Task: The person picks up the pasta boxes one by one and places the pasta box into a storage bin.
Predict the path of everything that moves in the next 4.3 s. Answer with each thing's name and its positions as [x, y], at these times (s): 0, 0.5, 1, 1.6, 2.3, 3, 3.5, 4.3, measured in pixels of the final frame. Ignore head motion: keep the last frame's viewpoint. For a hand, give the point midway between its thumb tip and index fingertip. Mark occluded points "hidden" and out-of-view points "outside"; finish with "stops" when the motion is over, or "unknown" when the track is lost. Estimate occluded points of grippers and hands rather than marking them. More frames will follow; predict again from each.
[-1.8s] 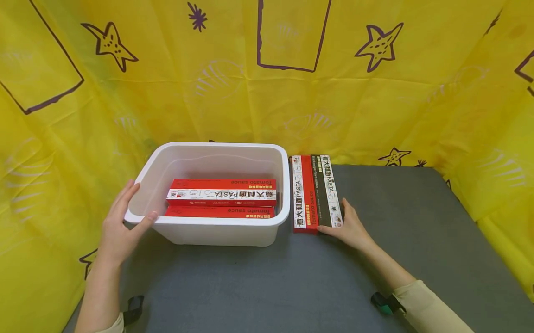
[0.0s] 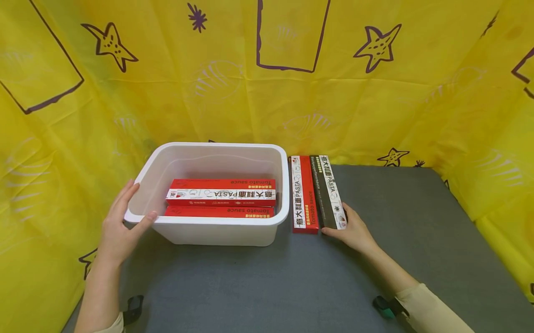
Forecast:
dark green and white pasta box: [328, 191] [330, 192] [330, 191] [334, 188] [340, 186] [345, 184] [349, 177] [340, 169]
right hand: [331, 216] [330, 219] [333, 220] [340, 213] [351, 203] [363, 199] [374, 194] [378, 188]

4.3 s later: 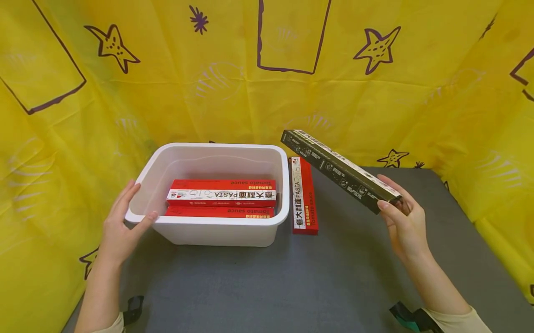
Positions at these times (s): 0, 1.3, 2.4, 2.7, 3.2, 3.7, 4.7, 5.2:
dark green and white pasta box: [340, 169] [289, 194] [266, 196] [260, 197] [245, 198] [217, 208] stops
right hand: [378, 189] [340, 201] [313, 187] [304, 185] [295, 189] [291, 197] [309, 196] [309, 203]

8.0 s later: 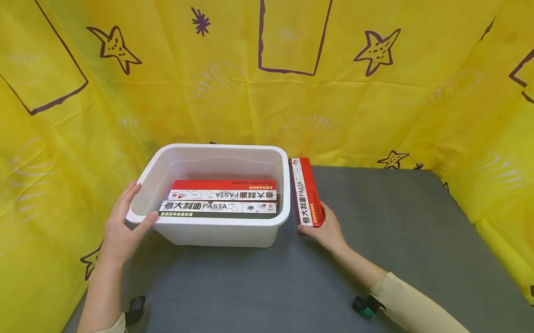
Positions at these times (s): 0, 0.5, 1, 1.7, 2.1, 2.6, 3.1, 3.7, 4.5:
red and white pasta box: [307, 191] [312, 189] [323, 184] [338, 170] [335, 161] [307, 173] [285, 185] [269, 188] [254, 184]
right hand: [307, 215] [316, 209] [338, 195] [370, 178] [379, 171] [360, 176] [331, 181] [310, 179] [302, 177]

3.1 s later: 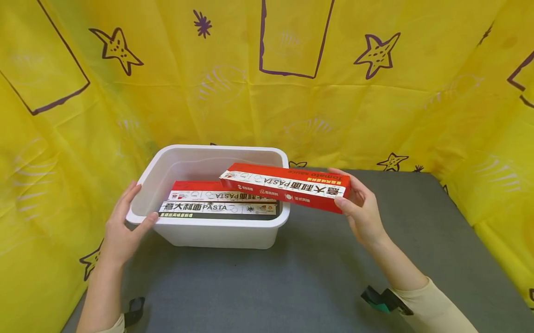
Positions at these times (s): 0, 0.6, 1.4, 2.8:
red and white pasta box: [285, 186] [269, 189] [254, 185] [233, 183]
right hand: [331, 183] [310, 180] [302, 179] [282, 175]

